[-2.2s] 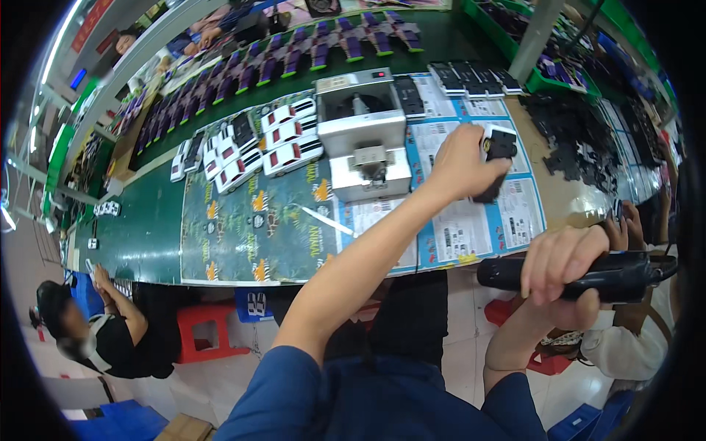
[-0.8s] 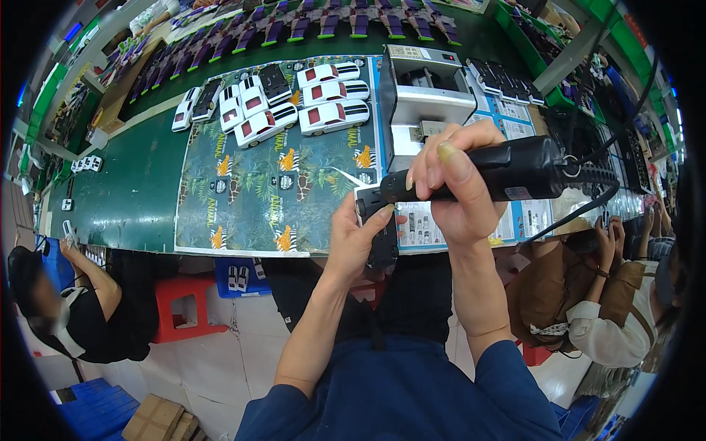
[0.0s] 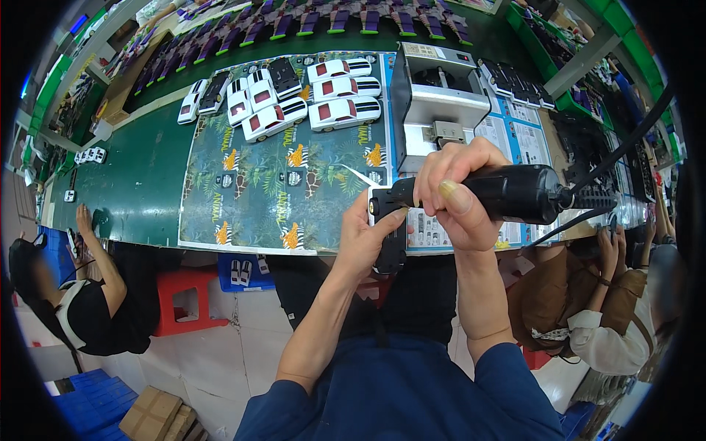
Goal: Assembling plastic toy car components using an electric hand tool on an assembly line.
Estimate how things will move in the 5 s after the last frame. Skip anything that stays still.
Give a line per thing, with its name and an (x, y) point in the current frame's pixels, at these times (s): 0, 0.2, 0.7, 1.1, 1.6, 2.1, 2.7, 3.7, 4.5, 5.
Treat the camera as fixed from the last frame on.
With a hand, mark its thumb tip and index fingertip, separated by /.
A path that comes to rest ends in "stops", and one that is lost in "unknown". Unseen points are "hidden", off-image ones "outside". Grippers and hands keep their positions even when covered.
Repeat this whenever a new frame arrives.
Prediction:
black electric screwdriver: (480, 193) (498, 183) (530, 125) (526, 197) (486, 217) (469, 215) (494, 230) hidden (545, 166) (521, 124)
white toy car with black underside: (387, 229) (391, 227) (392, 224) (383, 221) (383, 226) (346, 220) (274, 204) (81, 187) stops
white toy car with black underside: hidden hidden hidden hidden hidden hidden hidden hidden (348, 218) (376, 217)
left hand: (405, 211)/(400, 196) (396, 204)/(392, 193) (380, 230)/(378, 184) (382, 220)/(363, 169) (381, 221)/(370, 178) (391, 206)/(392, 181) (352, 213)/(334, 155) (517, 207)/(504, 185) (350, 199)/(362, 187) (386, 202)/(382, 191)
right hand: (439, 193)/(449, 180) (476, 175)/(468, 167) (483, 96)/(489, 110) (509, 182)/(503, 184) (434, 224)/(442, 217) (438, 226)/(446, 215) (483, 232)/(481, 214) (608, 306)/(600, 297) (566, 143)/(567, 145) (489, 91)/(498, 103)

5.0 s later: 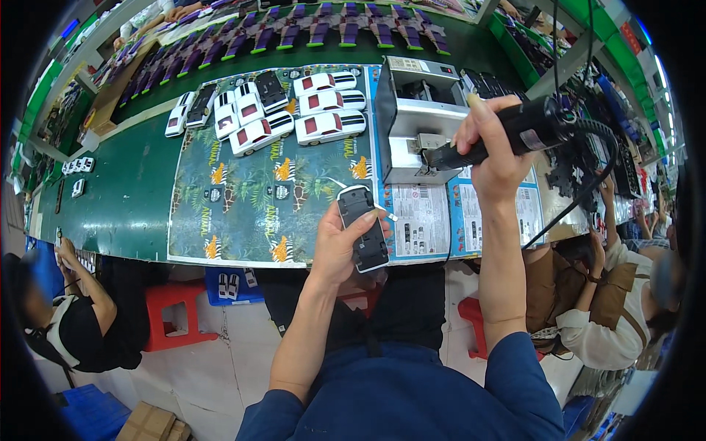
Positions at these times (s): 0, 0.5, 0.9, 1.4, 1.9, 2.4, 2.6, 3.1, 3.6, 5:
black electric screwdriver: (502, 135) (490, 182) (464, 181) (455, 192) (465, 194) (507, 137) (486, 119) (467, 218) (449, 208) (505, 227)
white toy car with black underside: (363, 228) (355, 239) (353, 234) (361, 224) (382, 237) (412, 235) (407, 241) (358, 251) (348, 236) (65, 213)
left hand: (372, 213)/(368, 203) (376, 216)/(373, 202) (380, 220)/(377, 201) (384, 222)/(380, 207) (376, 217)/(373, 202) (361, 232)/(352, 187) (354, 231)/(341, 186) (357, 223)/(338, 180) (356, 222)/(348, 186) (179, 114)/(167, 115)
right hand: (471, 105)/(480, 115) (488, 156)/(474, 157) (444, 163)/(444, 157) (413, 195)/(423, 184) (439, 185)/(439, 181) (469, 109)/(472, 123) (448, 93)/(449, 117) (443, 212)/(436, 211) (412, 226)/(413, 216) (576, 245)/(524, 192)

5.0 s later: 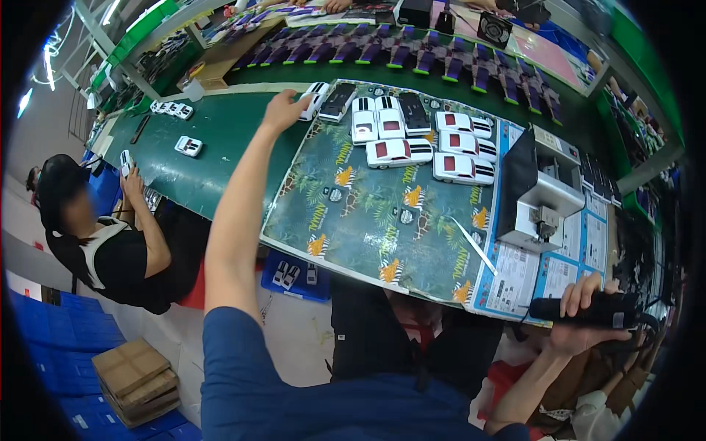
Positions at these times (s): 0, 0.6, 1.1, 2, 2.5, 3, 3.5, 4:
black electric screwdriver: (585, 310) (597, 313) (603, 358) (583, 360) (597, 344) (656, 243) (630, 199) (603, 299)
white toy car body with red interior: (312, 100) (370, 172) (533, 349) (577, 333) (550, 323) (526, 292) (529, 289) (511, 276)
black toy car chassis plate: hidden (361, 169) (477, 316) (484, 307) (487, 303) (472, 275) (475, 278) (477, 266)
left hand: (310, 98)/(294, 95) (331, 146)/(372, 149) (489, 310)/(494, 295) (518, 313)/(512, 296) (507, 298)/(505, 265) (479, 266)/(480, 257) (482, 272)/(484, 264) (485, 268)/(486, 243)
right hand: (626, 339)/(607, 286) (628, 345)/(614, 300) (616, 386)/(613, 337) (571, 356)/(589, 334) (592, 338)/(599, 309) (677, 232)/(665, 219) (661, 187)/(646, 183) (619, 298)/(609, 276)

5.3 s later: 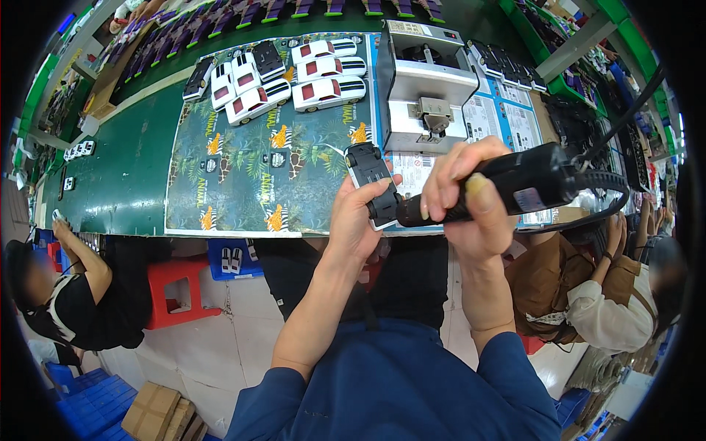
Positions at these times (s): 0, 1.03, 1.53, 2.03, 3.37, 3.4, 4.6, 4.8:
black electric screwdriver: (491, 190) (547, 93) stops
white toy car body with red interior: (373, 185) (403, 223) (404, 274) (408, 275) (378, 264) (377, 261) (374, 257) (376, 254)
black toy car chassis plate: (374, 185) (406, 225) (414, 275) (417, 274) (454, 189) (450, 186) (443, 178) (444, 176)
left hand: (385, 182)/(380, 162) (364, 189)/(417, 200) (385, 217)/(432, 246) (391, 220)/(435, 248) (338, 227)/(394, 243) (336, 224)/(392, 240) (329, 228)/(384, 230) (330, 223)/(388, 228)
right hand: (462, 188)/(458, 169) (473, 181)/(479, 147) (451, 262)/(417, 240) (447, 264)/(421, 243) (466, 214)/(463, 175) (464, 212)/(461, 173) (467, 198)/(473, 159) (470, 191)/(465, 149)

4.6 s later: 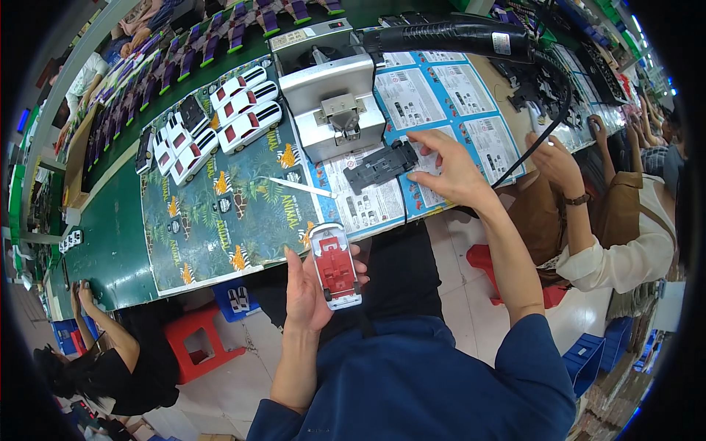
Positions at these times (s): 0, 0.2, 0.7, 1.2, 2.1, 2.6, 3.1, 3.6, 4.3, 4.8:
white toy car body with red interior: (335, 266) (336, 263) (338, 261) (333, 260) (290, 229) (281, 240) (267, 237) (282, 246) (292, 253) (288, 256)
black toy car chassis plate: (381, 166) (382, 164) (377, 161) (364, 171) (346, 177) (302, 183) (301, 193) stops
axle with two black wheels: hidden hidden hidden hidden hidden hidden (340, 180) (346, 192) (330, 273) (330, 269)
left hand: (284, 251)/(339, 237) (283, 247)/(341, 233) (288, 246)/(342, 230) (291, 245)/(339, 230) (281, 214)/(293, 205) (267, 227)/(284, 216) (254, 222)/(265, 212) (255, 230)/(283, 218) (239, 298)/(272, 231) (235, 308)/(264, 234)
right hand: (417, 177)/(411, 135) (419, 168)/(398, 129) (413, 164)/(396, 132) (398, 179)/(384, 146) (365, 196)/(357, 162) (337, 189)/(320, 175) (353, 201)/(354, 156) (351, 219)/(339, 176) (318, 295)/(338, 250) (318, 292)/(335, 247)

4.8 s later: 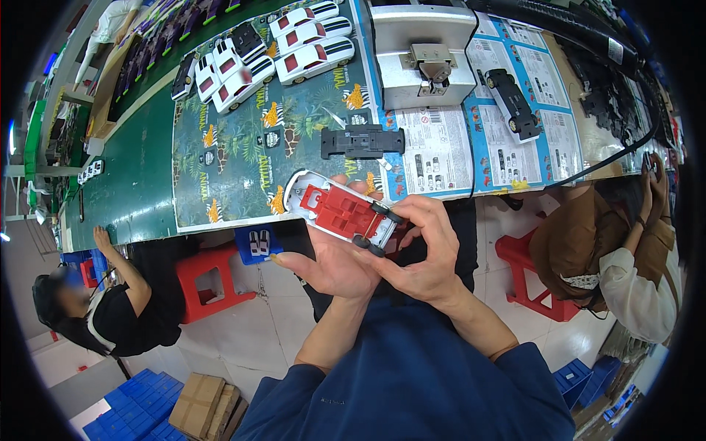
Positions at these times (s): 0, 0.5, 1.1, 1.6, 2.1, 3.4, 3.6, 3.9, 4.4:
white toy car body with red interior: (340, 211) (340, 211) (342, 212) (344, 209) (343, 207) (361, 204) (366, 203) (370, 205) (377, 208)
axle with two black wheels: (385, 234) (386, 236) (387, 235) (389, 231) (386, 230) (367, 208) (354, 196) (355, 197) (359, 199)
left hand: (269, 262)/(314, 181) (271, 264)/(314, 181) (278, 268)/(314, 181) (283, 263)/(317, 180) (277, 257)/(316, 177) (296, 245)/(340, 176) (309, 252)/(351, 186) (312, 246)/(364, 186) (318, 242)/(374, 190)
right hand: (365, 256)/(396, 209) (366, 250)/(391, 205) (368, 250)/(391, 205) (369, 247)/(392, 202) (365, 247)/(391, 200) (349, 232)/(373, 175) (341, 223)/(365, 168) (342, 229)/(371, 172) (359, 223)/(380, 176)

